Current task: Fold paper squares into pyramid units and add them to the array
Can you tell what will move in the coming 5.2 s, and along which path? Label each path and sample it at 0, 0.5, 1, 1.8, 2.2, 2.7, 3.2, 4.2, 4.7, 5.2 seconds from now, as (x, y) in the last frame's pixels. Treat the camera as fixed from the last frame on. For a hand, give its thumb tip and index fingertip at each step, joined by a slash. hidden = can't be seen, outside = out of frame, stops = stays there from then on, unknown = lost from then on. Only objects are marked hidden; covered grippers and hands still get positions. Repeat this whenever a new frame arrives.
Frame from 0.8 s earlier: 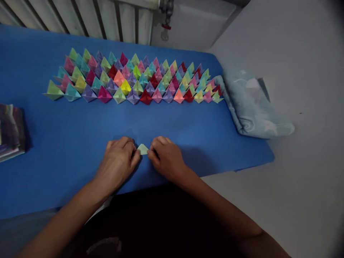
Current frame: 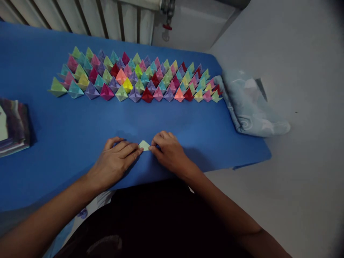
pale green folded paper: (144, 146) (148, 148) (145, 142) (151, 144) (146, 144) (151, 148) (152, 152) (148, 157) (142, 157) (142, 158)
left hand: (133, 154)/(144, 150) (145, 149)/(143, 149) (140, 144)/(140, 145) (148, 143)/(149, 142) (147, 147)/(140, 139) (154, 156)/(147, 159) (155, 159)/(150, 164) (148, 155)/(141, 161) (138, 154)/(136, 155) (139, 163)/(142, 161)
right hand: (151, 146)/(152, 149) (155, 146)/(157, 146) (159, 145)/(160, 145) (155, 143)/(149, 140) (155, 147)/(150, 143) (153, 142)/(153, 148) (153, 143)/(154, 150) (149, 149)/(149, 146) (150, 161)/(142, 159) (147, 162)/(143, 161)

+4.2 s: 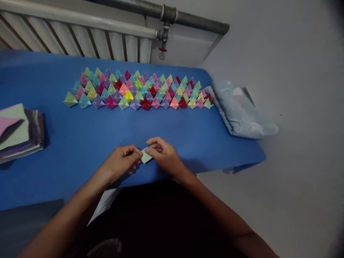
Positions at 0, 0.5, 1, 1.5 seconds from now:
left hand: (146, 153)/(140, 160) (138, 155)/(135, 156) (138, 161)/(141, 161) (139, 161)/(141, 162)
right hand: (147, 148)/(147, 147) (148, 161)/(141, 160) (145, 162)/(142, 162) (146, 161)/(143, 162)

